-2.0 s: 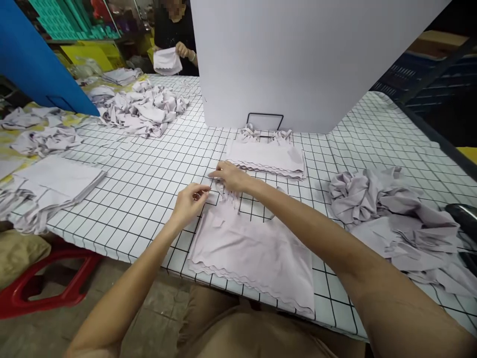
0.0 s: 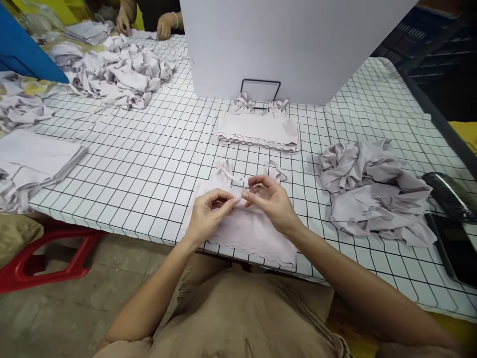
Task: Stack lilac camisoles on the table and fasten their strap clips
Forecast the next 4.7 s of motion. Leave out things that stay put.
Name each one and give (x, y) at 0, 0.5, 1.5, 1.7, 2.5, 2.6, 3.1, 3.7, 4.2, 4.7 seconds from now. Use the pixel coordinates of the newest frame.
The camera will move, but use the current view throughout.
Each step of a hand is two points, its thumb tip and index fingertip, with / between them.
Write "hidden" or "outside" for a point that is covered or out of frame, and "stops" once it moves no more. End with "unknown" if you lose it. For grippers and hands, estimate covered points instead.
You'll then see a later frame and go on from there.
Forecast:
left hand: (239, 199)/(236, 202) (235, 200)/(231, 196) (236, 203)/(233, 202) (237, 202)/(234, 203) (237, 202)/(233, 204) (237, 202)/(233, 204) (237, 201)/(234, 205) (229, 204)/(225, 205) (226, 220)/(224, 190) (263, 171)/(261, 166)
right hand: (240, 195)/(243, 186) (242, 193)/(239, 195) (241, 194)/(240, 198) (238, 196)/(238, 200) (236, 197)/(236, 201) (236, 197)/(236, 201) (239, 195)/(239, 207) (215, 153)/(226, 164) (242, 237)/(237, 199) (278, 153)/(276, 155)

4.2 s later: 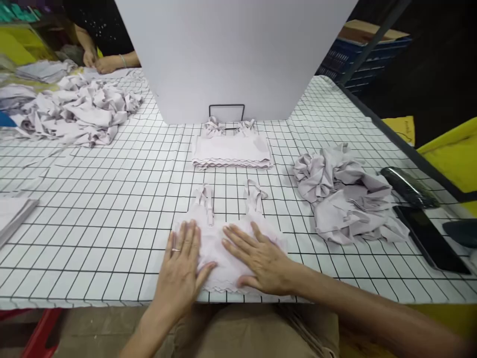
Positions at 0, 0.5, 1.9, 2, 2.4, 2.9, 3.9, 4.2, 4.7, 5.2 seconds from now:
lilac camisole: (227, 254) (231, 250) (234, 262) (235, 262) (240, 266) (236, 265) (227, 252) stops
left hand: (213, 258)/(204, 226) (241, 199)/(239, 192) (265, 219)/(271, 215) (263, 217)/(268, 212) (265, 224)/(267, 221) (272, 235)/(263, 231) (253, 239)/(251, 241) stops
right hand: (233, 277)/(220, 232) (254, 173)/(252, 176) (264, 284)/(262, 281) (275, 308)/(268, 305) (276, 224)/(269, 229) (275, 222)/(273, 215) (256, 232)/(257, 236) stops

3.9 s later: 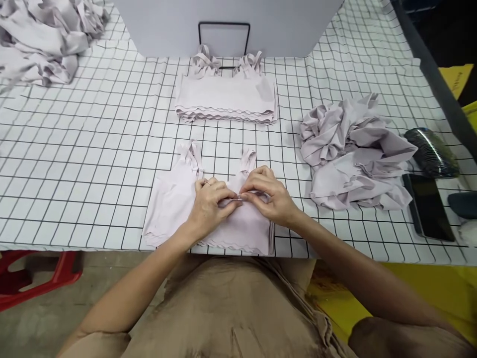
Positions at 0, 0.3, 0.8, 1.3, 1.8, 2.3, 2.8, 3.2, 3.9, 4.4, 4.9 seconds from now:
lilac camisole: (359, 183) (359, 183) (359, 183) (359, 183) (359, 183) (359, 183) (359, 183) (359, 183) (457, 115) (406, 129) (314, 143)
left hand: (239, 200)/(237, 202) (239, 200)/(237, 202) (239, 200)/(237, 203) (239, 199)/(237, 202) (239, 199)/(237, 203) (240, 199)/(236, 206) (239, 201)/(232, 194) (197, 221)/(185, 186) (386, 213)/(354, 178) unknown
right hand: (241, 193)/(242, 198) (241, 194)/(241, 199) (240, 194)/(241, 199) (240, 193)/(240, 198) (241, 193)/(241, 199) (243, 194)/(249, 202) (246, 138)/(253, 149) (232, 252)/(241, 207) unknown

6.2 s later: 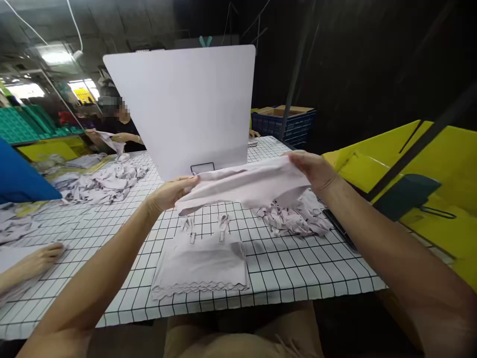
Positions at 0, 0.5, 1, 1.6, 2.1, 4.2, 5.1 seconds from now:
lilac camisole: (244, 185) (228, 171) (237, 185) (259, 203) (230, 172) (200, 179) (194, 168)
left hand: (194, 174)/(198, 185) (212, 169)/(208, 175) (207, 180)/(208, 185) (247, 176)/(243, 181) (196, 162)/(193, 166) (155, 175)/(153, 173) (165, 207)/(168, 204)
right hand: (276, 162)/(272, 173) (240, 139)/(243, 144) (253, 150)/(253, 152) (270, 187)/(259, 178) (261, 141)/(264, 148) (228, 162)/(235, 161) (218, 165)/(228, 165)

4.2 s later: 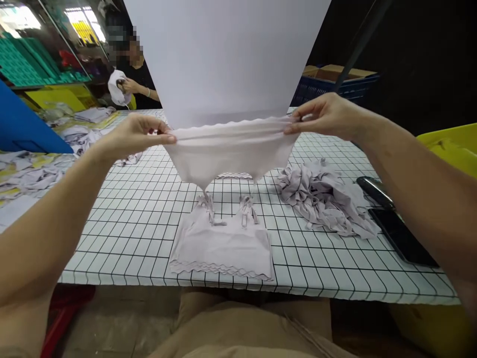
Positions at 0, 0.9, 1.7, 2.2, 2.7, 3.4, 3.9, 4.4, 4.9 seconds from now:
lilac camisole: (231, 151) (224, 138) (223, 241) (222, 244) (220, 243) (244, 245) (248, 249) (245, 244) (245, 243)
left hand: (176, 139)/(173, 135) (186, 182)/(188, 178) (172, 255)/(183, 253) (188, 243)/(172, 249) (188, 245)/(181, 243) (209, 243)/(199, 235) (229, 238)/(225, 221) (229, 238)/(226, 220) (216, 219)/(224, 222)
right hand: (282, 132)/(289, 132) (264, 135)/(277, 137) (270, 264)/(269, 263) (251, 246)/(266, 244) (252, 247)/(259, 245) (276, 241)/(287, 240) (205, 200)/(209, 200) (210, 170)/(207, 166) (232, 245)/(224, 255)

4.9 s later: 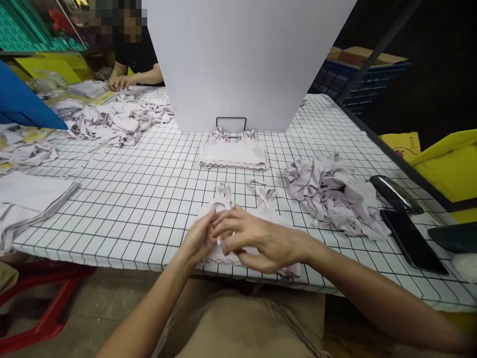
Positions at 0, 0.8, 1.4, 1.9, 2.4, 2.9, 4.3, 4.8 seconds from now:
left hand: (219, 210)/(227, 215) (224, 201)/(234, 205) (225, 201)/(228, 207) (227, 196)/(224, 200) (222, 201)/(227, 201) (232, 225)/(229, 220) (234, 223)/(230, 226) (233, 221)/(228, 224)
right hand: (237, 241)/(228, 252) (215, 261)/(219, 262) (220, 190)/(220, 197) (227, 183)/(231, 182) (228, 198)/(227, 204) (236, 208)/(234, 211) (235, 216)/(235, 221) (232, 211)/(240, 217)

